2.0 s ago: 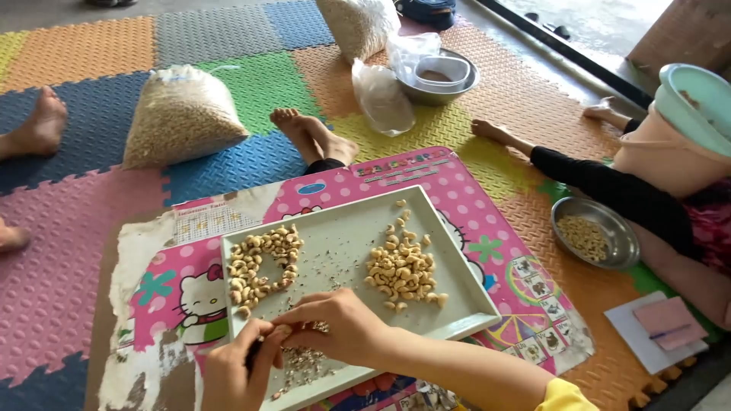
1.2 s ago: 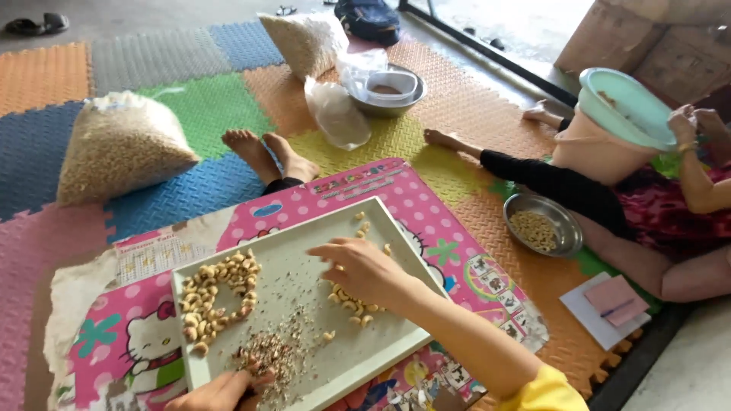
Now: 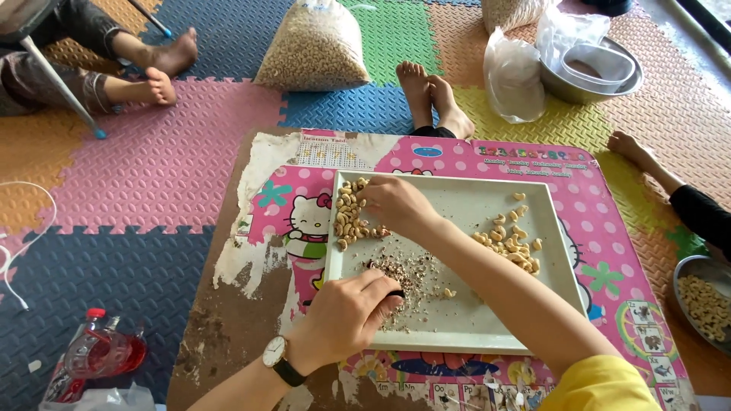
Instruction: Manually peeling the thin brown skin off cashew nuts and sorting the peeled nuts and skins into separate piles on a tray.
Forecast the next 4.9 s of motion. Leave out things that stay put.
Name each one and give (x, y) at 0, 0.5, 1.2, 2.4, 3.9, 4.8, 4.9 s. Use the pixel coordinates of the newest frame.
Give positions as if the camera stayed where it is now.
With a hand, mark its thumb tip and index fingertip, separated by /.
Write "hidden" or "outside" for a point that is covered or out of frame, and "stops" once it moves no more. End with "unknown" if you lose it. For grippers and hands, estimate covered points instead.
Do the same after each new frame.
small black peeling knife: (395, 295) (402, 303) (368, 293) (399, 278) (395, 282) (404, 283) (403, 283)
left hand: (393, 301)/(396, 290) (400, 310)/(403, 298) (395, 282)/(405, 252) (381, 288)/(414, 254) (376, 286)/(410, 261) (388, 291)/(417, 257) (385, 291)/(418, 259)
right hand: (367, 212)/(360, 200) (352, 203)/(350, 205) (424, 269)/(411, 256) (418, 282)/(414, 264) (415, 281)/(408, 267) (422, 275)/(409, 264) (421, 274)/(409, 265)

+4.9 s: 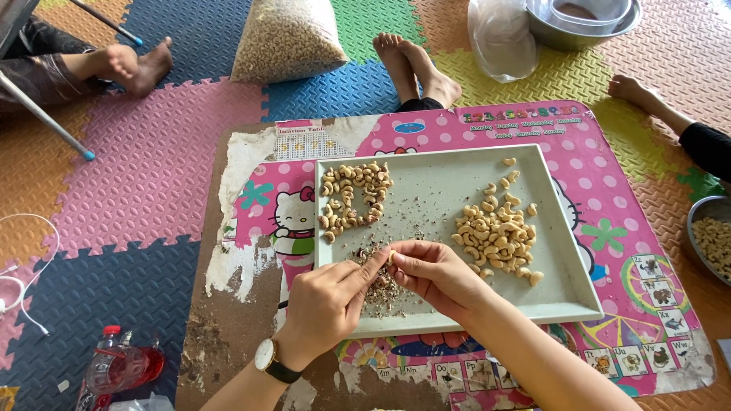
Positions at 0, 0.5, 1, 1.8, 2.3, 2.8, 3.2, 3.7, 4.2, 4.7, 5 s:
small black peeling knife: (377, 272) (375, 271) (377, 272) (379, 272) (378, 274) (376, 274) (376, 271) (377, 272) (377, 273) (336, 287) (343, 280)
left hand: (362, 281)/(387, 245) (364, 281)/(389, 251) (360, 280)/(389, 250) (364, 283)/(391, 250) (360, 284)/(393, 256) (369, 285)/(391, 256) (362, 279)/(390, 253) (362, 282)/(391, 252) (369, 281)/(393, 255) (362, 274)/(377, 243) (367, 273)/(359, 265)

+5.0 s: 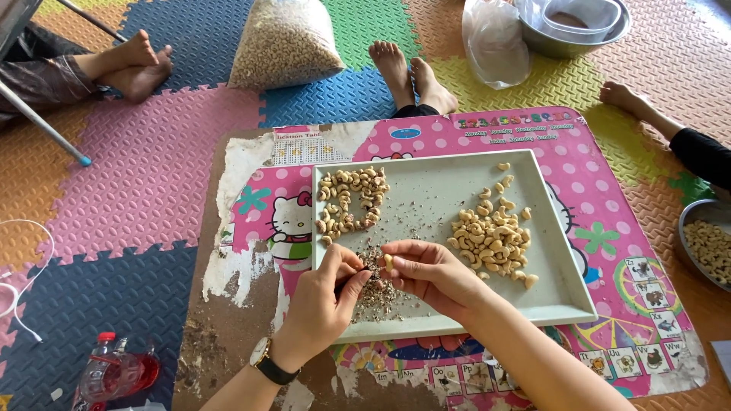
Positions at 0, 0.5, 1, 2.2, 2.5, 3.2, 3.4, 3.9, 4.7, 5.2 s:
small black peeling knife: (342, 283) (345, 280) (327, 277) (373, 272) (372, 273) (371, 273) (369, 273) (368, 271) (369, 267) (342, 277)
left hand: (366, 276)/(358, 268) (369, 276)/(372, 239) (356, 262)/(346, 267) (369, 281)/(380, 241) (361, 280)/(379, 241) (351, 280)/(381, 241) (356, 279)/(382, 242) (355, 284)/(384, 249) (356, 274)/(386, 240) (370, 261)/(388, 240)
right hand: (399, 262)/(386, 250) (409, 258)/(394, 250) (403, 225)/(392, 217) (397, 267)/(389, 260) (395, 265)/(385, 260) (394, 263)/(385, 257) (393, 266)/(385, 259) (395, 267)/(387, 259) (397, 262)/(390, 255) (399, 255)/(394, 247)

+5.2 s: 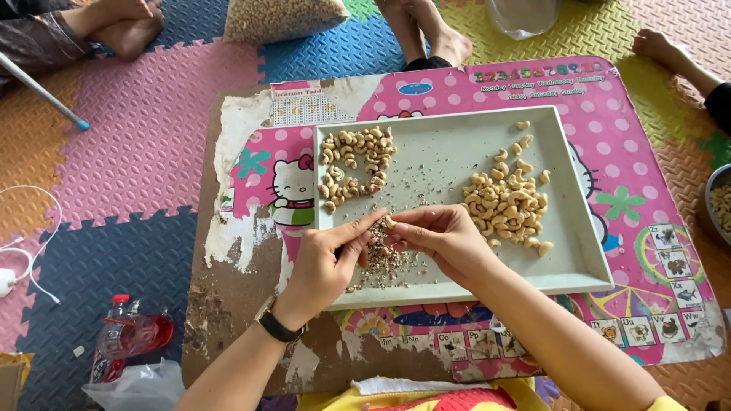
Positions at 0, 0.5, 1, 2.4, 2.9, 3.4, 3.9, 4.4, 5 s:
small black peeling knife: (340, 250) (378, 240) (381, 243) (376, 245) (381, 240) (376, 242) (381, 239) (383, 238) (377, 241)
left hand: (370, 234)/(389, 211) (374, 240)/(395, 210) (375, 247)/(399, 217) (361, 252)/(394, 220) (369, 250)/(394, 217) (361, 250)/(394, 220) (363, 248)/(394, 214) (374, 240)/(396, 215) (370, 237)/(393, 215)
right hand: (402, 227)/(396, 218) (400, 231)/(392, 213) (399, 234)/(397, 220) (401, 241)/(398, 227) (402, 240)/(393, 222) (403, 239)/(394, 220) (400, 243)/(391, 224) stops

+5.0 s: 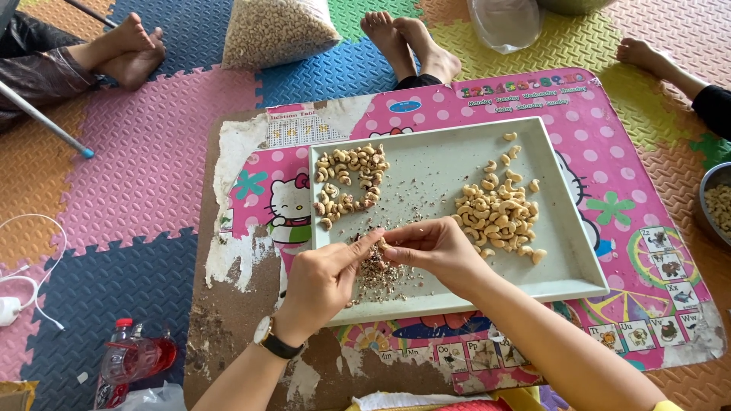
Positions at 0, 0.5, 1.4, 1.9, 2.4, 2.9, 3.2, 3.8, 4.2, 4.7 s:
small black peeling knife: (369, 255) (370, 254) (375, 251) (372, 249) (367, 258) (336, 273) (341, 275) (378, 259) (381, 258) (375, 258)
left hand: (362, 251)/(383, 229) (360, 255)/(385, 230) (366, 252)/(390, 226) (364, 250)/(385, 227) (353, 261)/(383, 230) (361, 260)/(372, 223) (365, 260)/(374, 229) (366, 270)/(388, 237) stops
right hand: (386, 255)/(383, 237) (389, 254)/(386, 238) (389, 252)/(383, 239) (392, 251)/(384, 237) (391, 256)/(381, 242) (390, 255)/(380, 235) (394, 253)/(384, 235) (397, 251)/(385, 239) (399, 249)/(387, 236) (402, 244)/(388, 236)

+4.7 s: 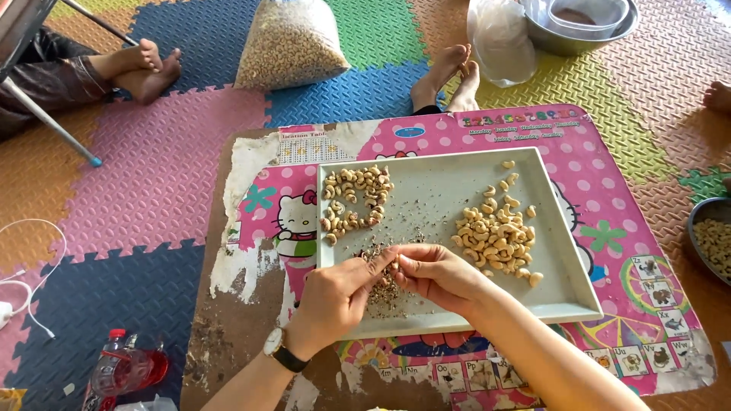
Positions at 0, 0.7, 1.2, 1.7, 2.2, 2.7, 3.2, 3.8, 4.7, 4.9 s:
small black peeling knife: (383, 273) (381, 274) (379, 273) (380, 268) (381, 270) (381, 270) (289, 300) (291, 300) (380, 269) (381, 271)

